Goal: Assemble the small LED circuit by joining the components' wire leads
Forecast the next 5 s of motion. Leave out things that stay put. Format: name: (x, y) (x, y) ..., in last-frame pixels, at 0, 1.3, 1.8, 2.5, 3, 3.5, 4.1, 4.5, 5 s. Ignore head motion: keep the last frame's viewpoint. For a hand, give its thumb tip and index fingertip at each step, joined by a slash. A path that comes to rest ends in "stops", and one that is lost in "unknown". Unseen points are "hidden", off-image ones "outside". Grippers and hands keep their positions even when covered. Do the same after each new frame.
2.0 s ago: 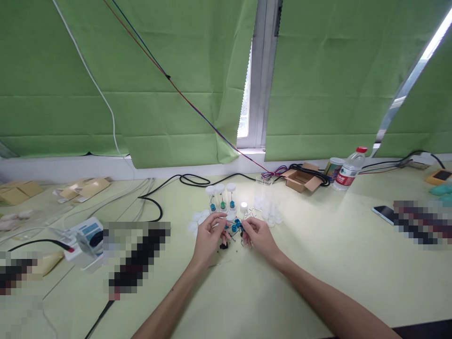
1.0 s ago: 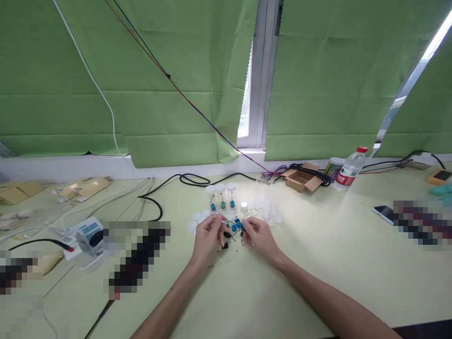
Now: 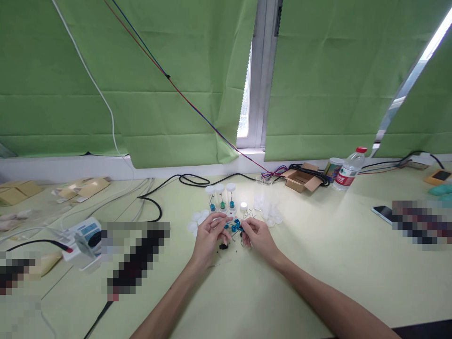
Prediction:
small blue component with wire lead: (237, 223) (236, 223) (239, 226) (236, 229) (235, 230) (233, 228) (238, 237) stops
left hand: (228, 220)/(226, 218) (230, 222)/(227, 222) (236, 225)/(234, 215) (240, 231)/(239, 233) (239, 231)/(238, 232) (235, 225)/(231, 224) (239, 239)/(239, 246) (239, 243)/(241, 248) (242, 242)/(246, 239)
right hand: (241, 220)/(241, 231) (241, 222)/(241, 233) (242, 219)/(243, 232) (240, 223)/(241, 234) (241, 222)/(241, 237) (249, 215)/(244, 225) (241, 226)/(240, 229) (241, 228)/(239, 233) (245, 225)/(242, 231)

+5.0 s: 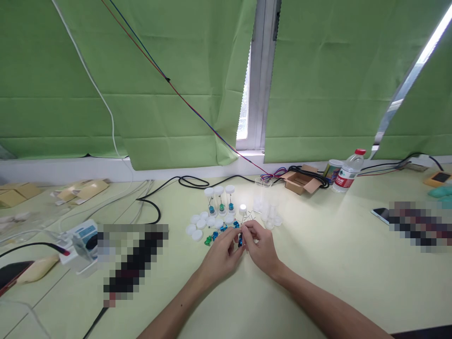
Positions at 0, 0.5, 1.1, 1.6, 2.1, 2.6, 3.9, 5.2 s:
small blue component with wire lead: (240, 241) (242, 249) (241, 258) (241, 258) (241, 259) (241, 259) (242, 223) (236, 232)
small clear jar: hidden (259, 202) (259, 202) (261, 199) (264, 203) (257, 202) (231, 227) (234, 231)
left hand: (241, 245)/(245, 241) (233, 236)/(239, 235) (240, 206)/(242, 200) (275, 207)/(276, 206) (275, 209)/(274, 215) (262, 203)/(267, 206) (237, 226)/(233, 216) (241, 234)/(240, 223)
right hand: (244, 227)/(241, 234) (241, 230)/(240, 237) (237, 235)/(238, 247) (240, 242)/(250, 250) (240, 245)/(248, 254) (237, 241)/(244, 251) (250, 221)/(249, 224) (268, 220)/(262, 226)

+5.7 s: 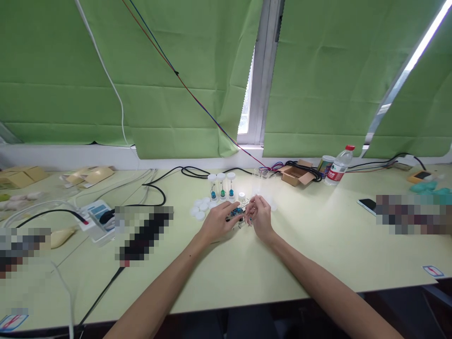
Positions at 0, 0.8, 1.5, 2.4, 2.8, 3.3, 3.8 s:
right hand: (256, 194)/(253, 202) (253, 196)/(253, 199) (253, 203)/(255, 206) (246, 209)/(252, 211) stops

